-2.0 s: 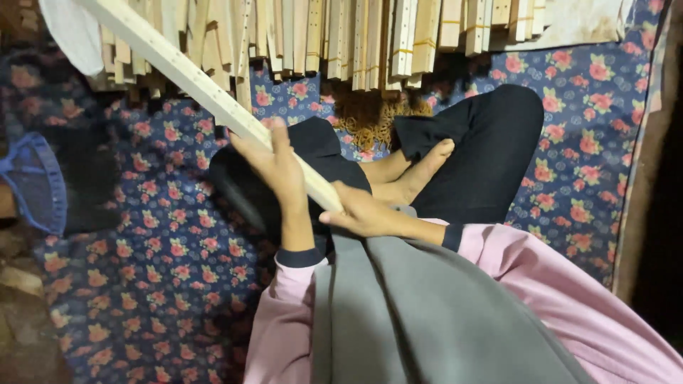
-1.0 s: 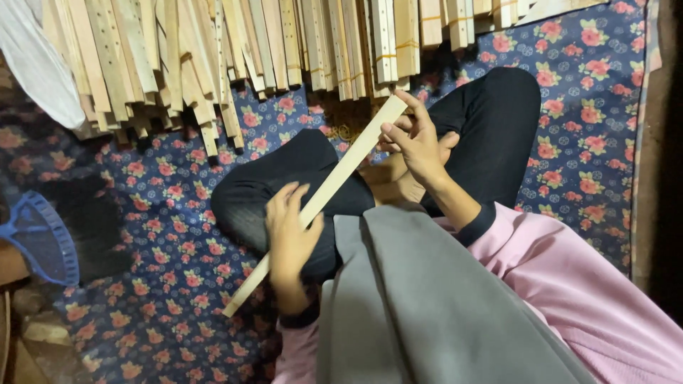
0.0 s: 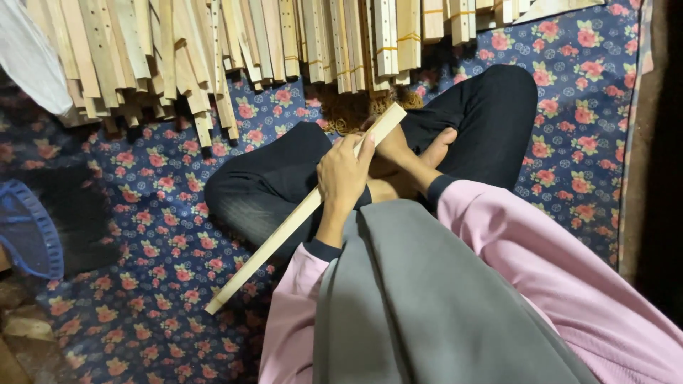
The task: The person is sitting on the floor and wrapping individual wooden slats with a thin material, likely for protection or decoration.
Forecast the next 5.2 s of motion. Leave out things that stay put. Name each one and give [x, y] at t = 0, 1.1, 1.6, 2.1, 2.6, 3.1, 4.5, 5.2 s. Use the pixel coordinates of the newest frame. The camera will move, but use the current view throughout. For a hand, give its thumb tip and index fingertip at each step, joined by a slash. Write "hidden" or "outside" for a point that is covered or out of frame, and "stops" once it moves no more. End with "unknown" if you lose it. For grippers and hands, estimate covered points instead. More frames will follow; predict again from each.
pale cream bundle of wooden slats: [306, 209] [294, 218] [294, 219] [291, 226] [299, 221] [292, 222] [297, 225] [283, 238]
yellow rubber band: hidden [367, 146] [366, 154] [380, 151] [405, 133] [375, 138] [397, 149] [403, 174]
left hand: [374, 138]/[363, 145] [362, 155]/[350, 144] [360, 152]/[352, 142] [358, 158]/[354, 149] [374, 149]/[365, 157] [355, 141]/[353, 149] [376, 166]/[365, 169] [393, 179]/[381, 180]
right hand: [378, 128]/[380, 128] [368, 142]/[369, 137] [365, 156]/[363, 151] [406, 136]/[402, 140] [425, 124]/[419, 106] [397, 179]/[399, 164] [397, 162]/[400, 125] [403, 193]/[392, 172]

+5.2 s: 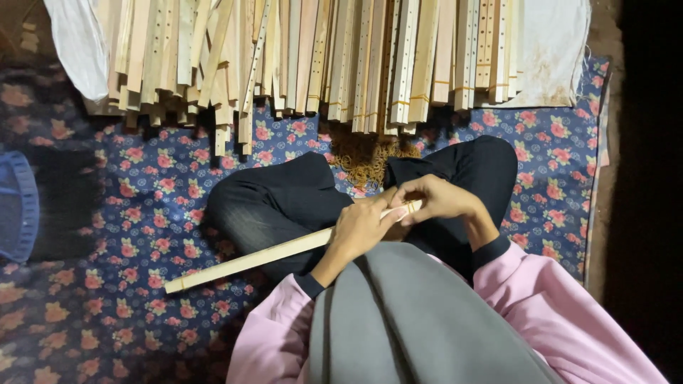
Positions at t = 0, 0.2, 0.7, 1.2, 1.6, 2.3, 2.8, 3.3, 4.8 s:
pale cream bundle of wooden slats: [296, 246] [286, 247] [272, 127] outside outside outside outside outside outside
grey-beige bundle of wooden slats: hidden hidden hidden outside outside outside outside outside [276, 22]
yellow rubber band: [411, 208] [408, 213] hidden hidden hidden hidden hidden [405, 97] [405, 97]
left hand: [400, 212]/[385, 213] [400, 213]/[387, 218] [406, 205]/[385, 193] [454, 52]/[456, 12] [445, 49]/[448, 19] [431, 83]/[433, 71] [427, 84]/[430, 71] [277, 88]/[265, 77] [271, 112]/[263, 108]
right hand: [405, 227]/[396, 208] [403, 229]/[397, 208] [389, 221]/[383, 193] [453, 51]/[458, 38] [445, 45]/[448, 43] [440, 83]/[447, 74] [437, 80]/[445, 83] [335, 108]/[333, 102] [270, 116]/[279, 112]

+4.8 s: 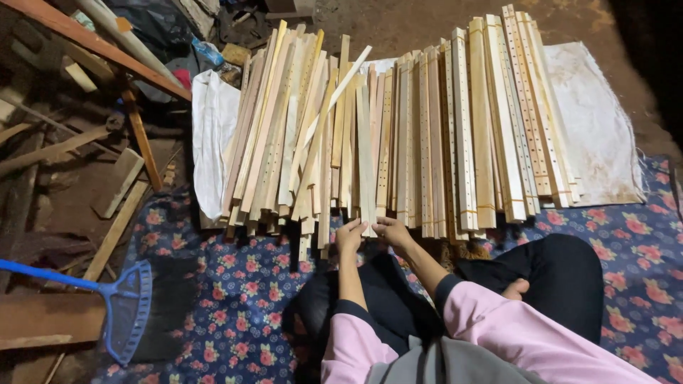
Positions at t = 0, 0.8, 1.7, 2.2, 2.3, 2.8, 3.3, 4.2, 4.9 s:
grey-beige bundle of wooden slats: [366, 155] [365, 182] [360, 225] [367, 291] [367, 294] [363, 300] stops
left hand: [367, 222]/[358, 219] [379, 254]/[373, 247] [365, 272]/[350, 260] [352, 325]/[342, 306] [373, 311]/[359, 289] [433, 267]/[423, 249] [433, 266]/[423, 249] [440, 254]/[430, 262] [439, 255]/[430, 265]
right hand: [370, 225]/[375, 222] [384, 250]/[383, 248] [406, 228]/[403, 214] [453, 223]/[466, 196] [453, 229]/[466, 203] [456, 236]/[471, 217] [458, 235]/[469, 218] [433, 262]/[436, 260] [474, 250]/[472, 232]

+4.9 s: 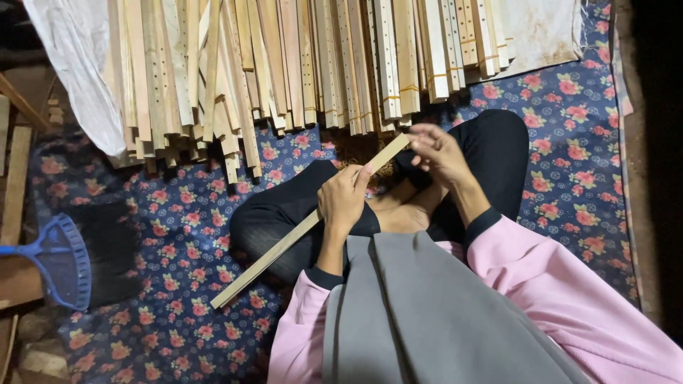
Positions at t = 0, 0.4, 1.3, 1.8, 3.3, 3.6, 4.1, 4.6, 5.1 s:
grey-beige bundle of wooden slats: [312, 221] [311, 222] [309, 231] [309, 236] [272, 104] [302, 129] [324, 198] [312, 214] [315, 212]
yellow rubber band: [411, 143] [385, 159] [391, 170] [403, 181] hidden hidden [237, 302] [226, 305] [230, 297]
left hand: [368, 167]/[364, 176] [370, 169]/[365, 178] [375, 184]/[367, 186] [382, 194]/[374, 197] [306, 128]/[293, 124] [307, 165]/[291, 144] [305, 236]/[308, 215] [378, 163]/[368, 141] [386, 151]/[373, 154]
right hand: [415, 147]/[413, 127] [386, 157]/[375, 135] [412, 158]/[408, 144] [410, 182]/[399, 168] [336, 227]/[337, 204] [355, 166]/[352, 137] [412, 109]/[414, 90] [408, 120]/[405, 111] [426, 123]/[403, 122]

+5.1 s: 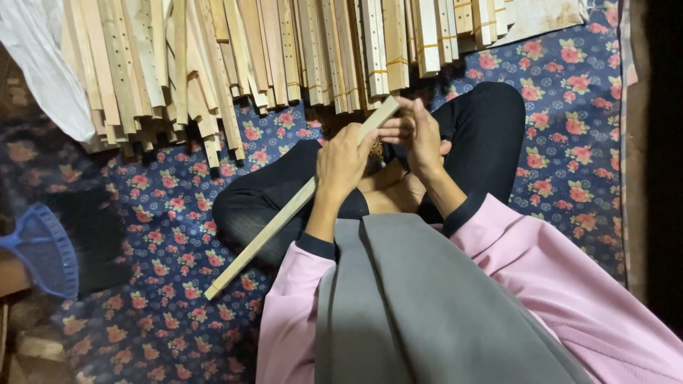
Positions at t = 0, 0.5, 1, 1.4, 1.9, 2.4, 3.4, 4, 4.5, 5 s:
grey-beige bundle of wooden slats: [303, 197] [298, 201] [295, 205] [296, 205] [297, 200] [296, 211] [298, 213] [287, 230] [264, 223] outside
yellow rubber band: [216, 288] [211, 291] [204, 290] [207, 290] [214, 289] [205, 288] [205, 286] [185, 283] [163, 252] hidden
yellow rubber band: hidden hidden [395, 146] [377, 145] [388, 165] [380, 141] [382, 148] [396, 172] hidden hidden
left hand: [377, 133]/[363, 135] [356, 133]/[358, 138] [360, 137]/[360, 143] [377, 150]/[362, 141] [360, 149]/[354, 136] [367, 162]/[361, 154] [369, 166]/[362, 159] [387, 186]/[378, 175] [385, 198]/[377, 171] [437, 54]/[452, 14]
right hand: [420, 101]/[396, 99] [364, 144]/[371, 137] [387, 140]/[382, 131] [383, 137]/[386, 124] [392, 162]/[391, 172] [383, 157]/[385, 145] [406, 138]/[403, 118] [404, 185]/[392, 171] [387, 202]/[400, 187] [426, 100]/[445, 71]

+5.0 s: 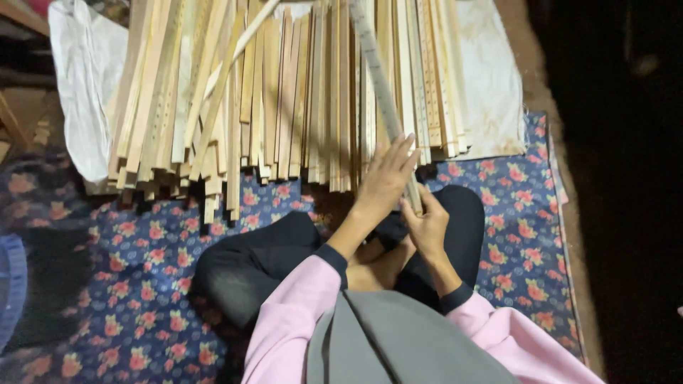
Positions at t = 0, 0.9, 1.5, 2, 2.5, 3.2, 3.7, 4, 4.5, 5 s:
grey-beige bundle of wooden slats: [384, 101] [416, 53] [371, 81] stops
yellowish wooden slat: [249, 62] [249, 62] [249, 62] [249, 62] [232, 74] [230, 71] [218, 94] [218, 94] [218, 94] [214, 118]
tan perforated wooden slat: [217, 94] [217, 94] [217, 94] [217, 94] [217, 94] [217, 94] [180, 90] stops
left hand: [408, 171]/[419, 148] [404, 133]/[421, 109] [254, 187]/[249, 178] [262, 212]/[237, 202] [266, 206]/[234, 196] [259, 210]/[225, 194] [237, 178]/[238, 180] [200, 157]/[228, 158] [216, 171]/[219, 178] [228, 187]/[231, 187]
right hand: [398, 203]/[413, 184] [412, 140]/[434, 124] [268, 209]/[266, 207] [242, 163]/[247, 163] [213, 132]/[222, 136] [227, 137]/[238, 135] [201, 101]/[206, 104] [215, 161]/[230, 155] [240, 184]/[246, 173] [241, 161]/[245, 144]

